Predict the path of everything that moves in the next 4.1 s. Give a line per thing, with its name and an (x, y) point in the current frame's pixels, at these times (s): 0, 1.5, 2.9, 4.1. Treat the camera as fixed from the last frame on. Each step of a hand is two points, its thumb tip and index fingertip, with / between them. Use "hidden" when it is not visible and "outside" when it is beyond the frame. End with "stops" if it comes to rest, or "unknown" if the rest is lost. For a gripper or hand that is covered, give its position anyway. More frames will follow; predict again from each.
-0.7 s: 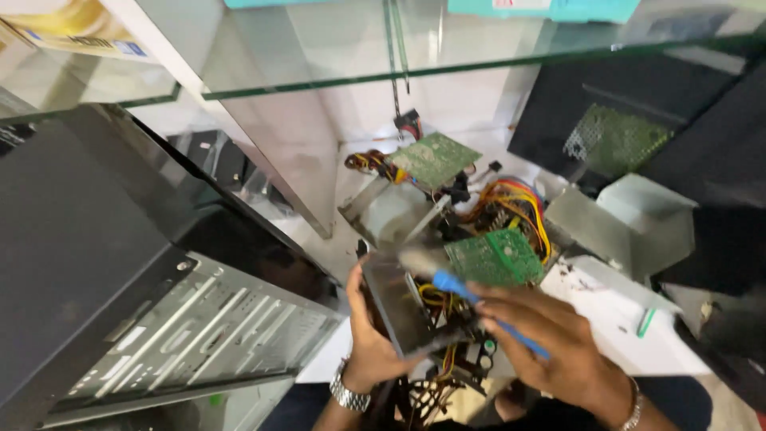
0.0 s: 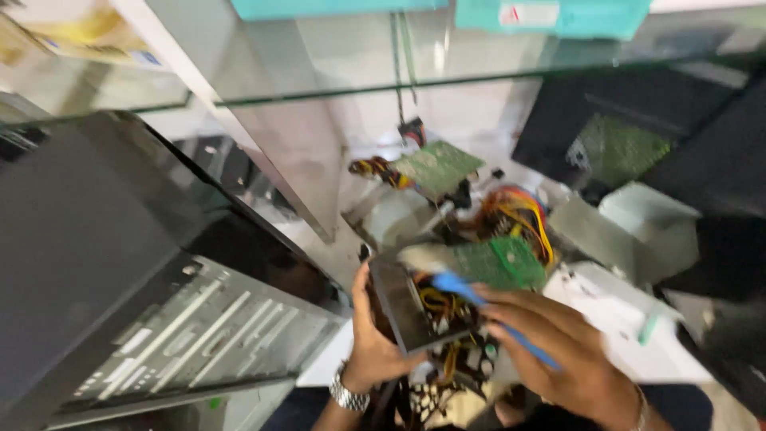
open metal power supply unit: (424, 305) (450, 328) (455, 331) (455, 332)
blue-handled brush: (472, 298) (464, 315) (461, 314) (492, 311)
left hand: (435, 354)/(369, 264) (449, 374)/(395, 276) (450, 369)/(404, 284) (456, 374)/(401, 281)
right hand: (500, 336)/(489, 307) (469, 317)/(456, 305) (462, 314)/(458, 310) (502, 336)/(479, 324)

